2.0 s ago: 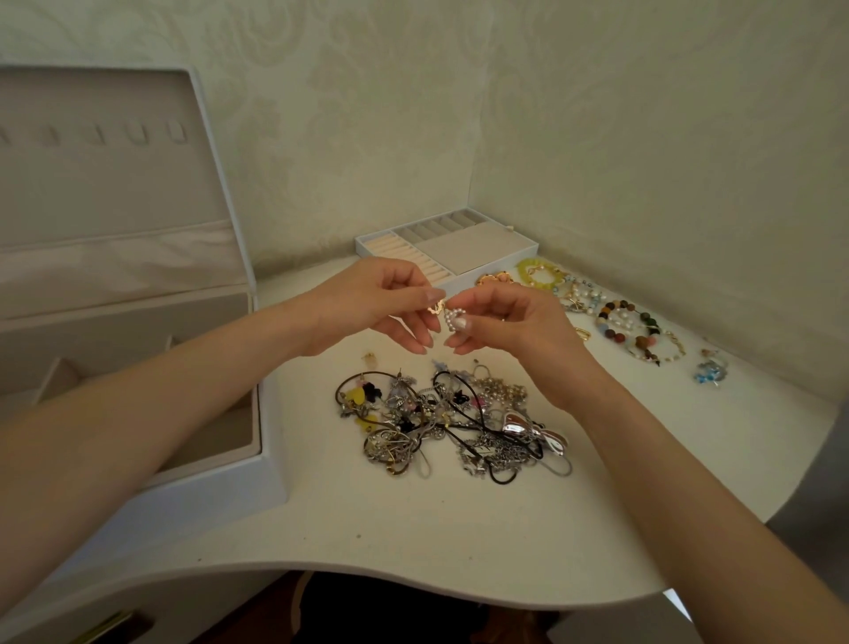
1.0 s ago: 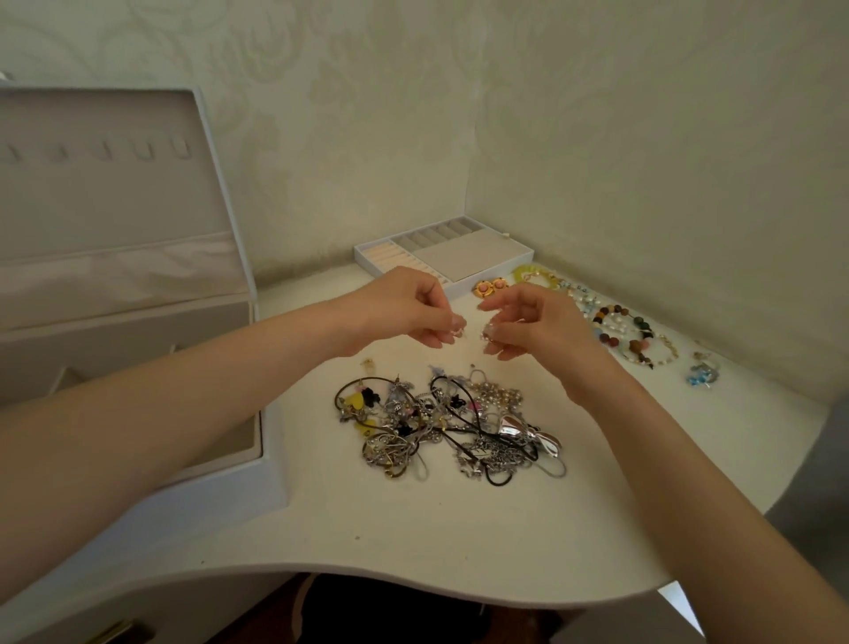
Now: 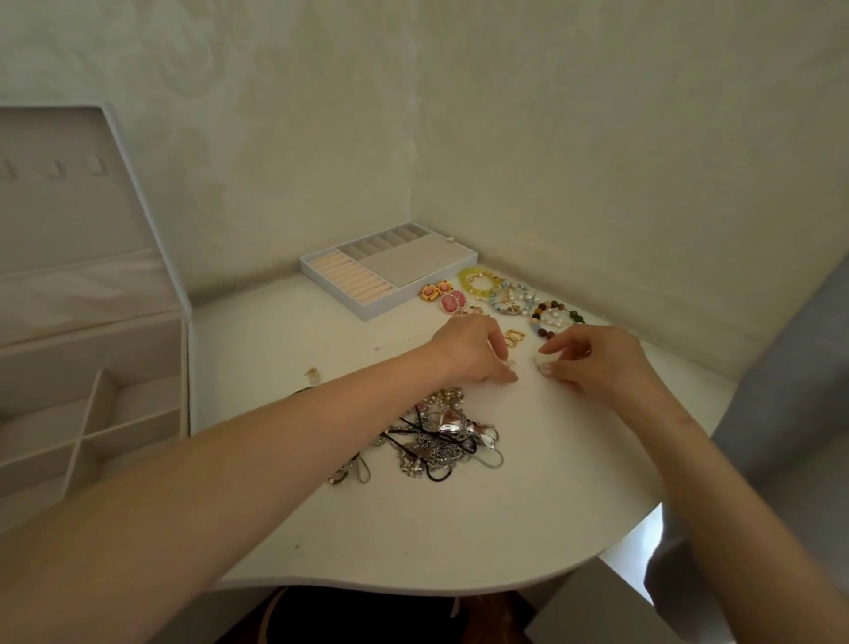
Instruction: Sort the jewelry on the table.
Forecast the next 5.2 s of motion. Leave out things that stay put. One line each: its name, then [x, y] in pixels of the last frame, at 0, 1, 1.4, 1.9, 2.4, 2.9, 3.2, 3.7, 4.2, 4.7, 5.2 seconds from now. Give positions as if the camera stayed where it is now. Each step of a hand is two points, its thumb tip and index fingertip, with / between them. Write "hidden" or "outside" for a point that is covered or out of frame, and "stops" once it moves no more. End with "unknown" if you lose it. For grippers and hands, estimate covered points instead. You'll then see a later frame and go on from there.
gold pearl earring: [544, 367] hidden hidden [533, 350] stops
black bear earring with pink top: [312, 406] [312, 406] [312, 406] [312, 406] [312, 406] [312, 406] [312, 406] [312, 406] [316, 402] [318, 394] [314, 386]
silver chain with pink charm: [415, 406] [415, 406] [415, 406] [415, 406] [415, 406] [415, 406] [415, 406] [415, 406] [424, 402] [422, 370] [409, 366]
left hand: [518, 376]/[504, 355] [458, 378]/[461, 366] [366, 384]/[376, 364] [358, 387]/[361, 366] [362, 402]/[363, 386] [367, 394]/[368, 389] [362, 393]/[362, 391] [303, 409]/[314, 390] [312, 391]/[318, 389] [323, 387]/[330, 381] [378, 360]/[390, 338]
right hand: [542, 366]/[542, 356] [491, 354]/[484, 344] [422, 383]/[413, 373] [384, 394]/[372, 377] [419, 400]/[410, 393] [407, 411]/[399, 399] [416, 402]/[411, 391] [414, 415]/[401, 396] [419, 410]/[420, 394] [427, 377]/[420, 363] [411, 357]/[404, 352]

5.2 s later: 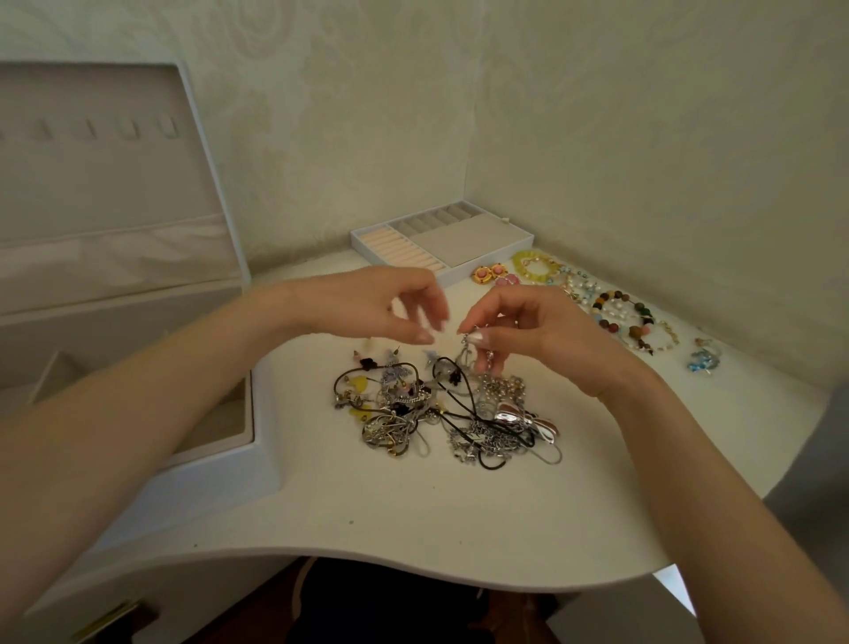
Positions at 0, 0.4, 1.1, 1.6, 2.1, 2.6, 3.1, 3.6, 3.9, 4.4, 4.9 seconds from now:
black bear earring with pink top: [367, 363] [367, 363] [367, 363] [367, 363] [368, 362] [356, 354] [370, 337] [370, 336] [371, 339] [367, 342] [376, 341]
black charm earring with pink top: hidden hidden hidden hidden hidden hidden hidden [403, 382] [413, 372] [420, 337] [431, 318]
silver chain with pink charm: [468, 349] [477, 300] [460, 338] [464, 387] stops
black flower drop earring: [455, 377] [440, 383] [414, 372] stops
left hand: [433, 341]/[447, 319] [455, 354]/[460, 359] [412, 363]/[412, 368] [360, 334]/[372, 326] [364, 359]/[357, 349] [352, 341]/[354, 331] [369, 321]/[373, 312] [370, 317]/[376, 310] [374, 321]/[380, 313] [401, 310]/[405, 302] [377, 349]/[376, 335]
right hand: [469, 340]/[463, 334] [483, 304]/[485, 286] [462, 337]/[452, 324] [491, 392]/[482, 373] [411, 340]/[398, 334] [376, 335]/[361, 336] [404, 342]/[394, 335] [395, 373]/[392, 365] [404, 361]/[408, 352] [416, 324]/[418, 316] [428, 307]/[427, 298]

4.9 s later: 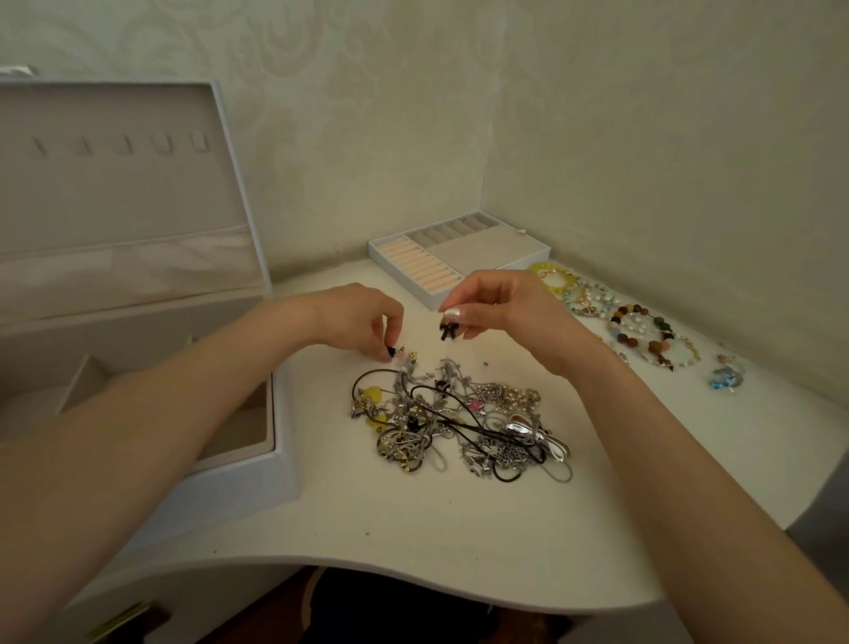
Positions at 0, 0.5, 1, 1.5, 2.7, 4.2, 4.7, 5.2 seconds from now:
black bear earring with pink top: [393, 351] [430, 336] [480, 317] [473, 321] [475, 323] [475, 303] stops
black charm earring with pink top: [448, 329] [484, 328] [514, 324] [494, 323] [482, 320] [486, 301] stops
left hand: [393, 359]/[392, 344] [441, 328]/[445, 326] [482, 309]/[486, 305] [461, 308]/[470, 306] [450, 334]/[475, 321] [441, 332]/[460, 312] [451, 361]/[453, 351] [433, 422]/[453, 367]
right hand: [446, 319]/[444, 310] [483, 318]/[480, 315] [505, 311]/[507, 314] [481, 313]/[484, 308] [491, 316]/[480, 313] [506, 320]/[479, 302] [464, 371]/[464, 362] [463, 402]/[459, 388]

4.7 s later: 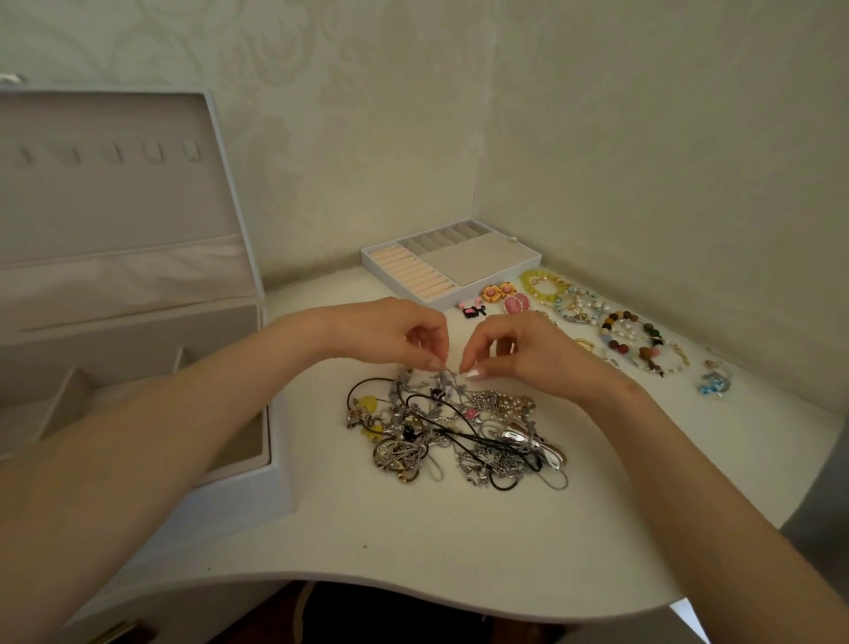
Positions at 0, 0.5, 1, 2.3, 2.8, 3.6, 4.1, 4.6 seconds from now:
black flower drop earring: [438, 393] [438, 393] [436, 394] [483, 350] [483, 344] [481, 358] hidden hidden
silver bow earring with purple stone: hidden hidden hidden hidden [389, 407] [419, 355] [428, 335] [424, 348]
left hand: [446, 369]/[448, 359] [429, 431]/[448, 376] [404, 383]/[409, 365] [370, 433]/[394, 398] [390, 409]/[397, 398] [431, 342]/[425, 346] [435, 315]/[435, 327] [433, 330]/[432, 336]
right hand: [460, 379]/[459, 370] [459, 410]/[454, 397] [433, 404]/[429, 390] [469, 367]/[476, 349] [475, 365]/[472, 348] [469, 350]/[470, 340] [411, 371]/[421, 368] [432, 350]/[434, 354]

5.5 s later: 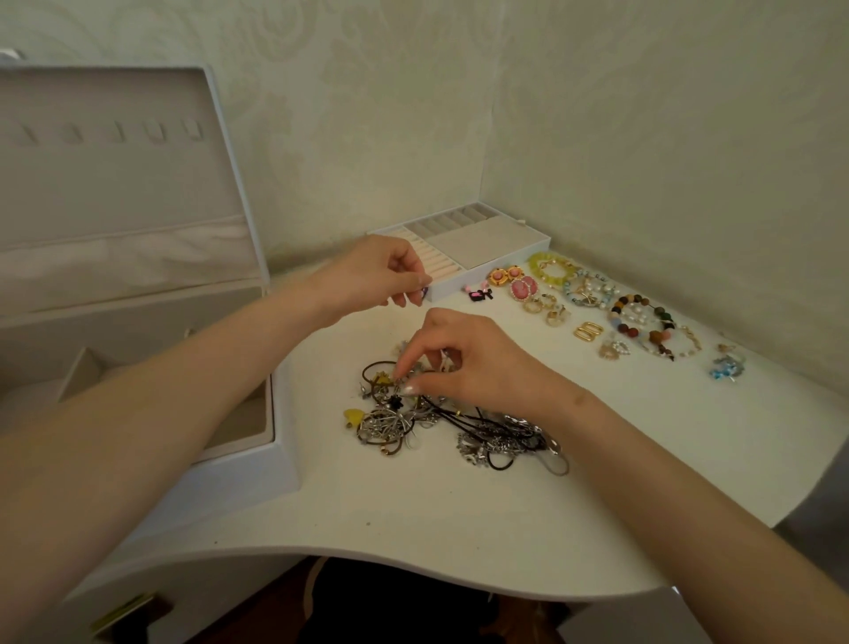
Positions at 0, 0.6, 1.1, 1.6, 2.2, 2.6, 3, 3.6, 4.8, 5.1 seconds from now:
black flower drop earring: hidden hidden [520, 324] [541, 318] [521, 340] [520, 329] [508, 325] [513, 302] [469, 321] [470, 313]
silver bow earring with purple stone: [424, 291] [413, 317] [449, 315] [456, 314] [462, 319] [462, 318] [463, 319] [463, 320] hidden hidden
black flower drop earring: [395, 401] [414, 366] [492, 297] [519, 298] [511, 336] [499, 315] stops
left hand: [425, 280]/[425, 284] [416, 299]/[415, 302] [446, 297]/[450, 298] [440, 292]/[451, 301] [448, 299]/[457, 304] [449, 298]/[458, 304] [451, 298]/[458, 303] [451, 300]/[458, 304] [419, 285]/[426, 291] [442, 312]/[448, 310]
right hand: [397, 389]/[391, 373] [412, 366]/[412, 360] [488, 296]/[498, 295] [530, 295]/[534, 290] [515, 331]/[510, 333] [504, 325]/[497, 315] [505, 339]/[509, 324] [516, 303]/[510, 296] [471, 313]/[456, 307] [476, 310]/[458, 308]

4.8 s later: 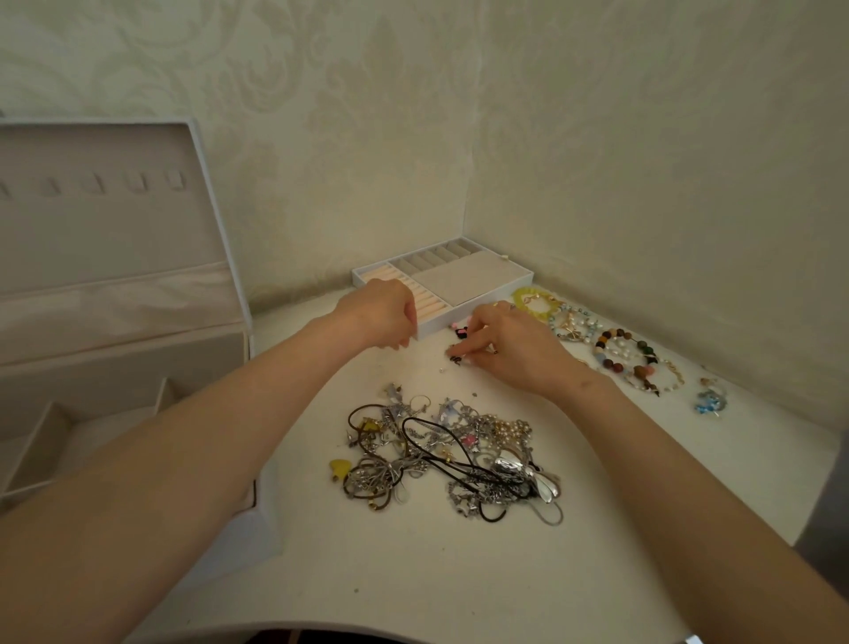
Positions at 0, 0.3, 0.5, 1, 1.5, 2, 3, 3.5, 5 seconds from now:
pale blue butterfly drop earring: [393, 394] [393, 394] [393, 394] [393, 394] [404, 401] [410, 379] [547, 347] [513, 376] hidden
pale blue butterfly drop earring: [450, 410] [450, 410] [450, 410] [450, 410] [448, 412] [436, 375] [560, 347] [536, 371] hidden
left hand: [406, 324]/[412, 330] [429, 351]/[435, 349] [432, 370]/[453, 367] [397, 368]/[413, 367] [406, 389]/[410, 378] [417, 365]/[415, 361] [551, 341]/[550, 336] [510, 354]/[511, 353] [406, 345]/[414, 350]
right hand: [458, 351]/[443, 346] [463, 348]/[445, 345] [464, 350]/[445, 353] [438, 364]/[422, 363] [450, 419]/[438, 405] [454, 368]/[460, 361] [563, 354]/[555, 329] [536, 368]/[521, 356] [500, 339]/[444, 323]

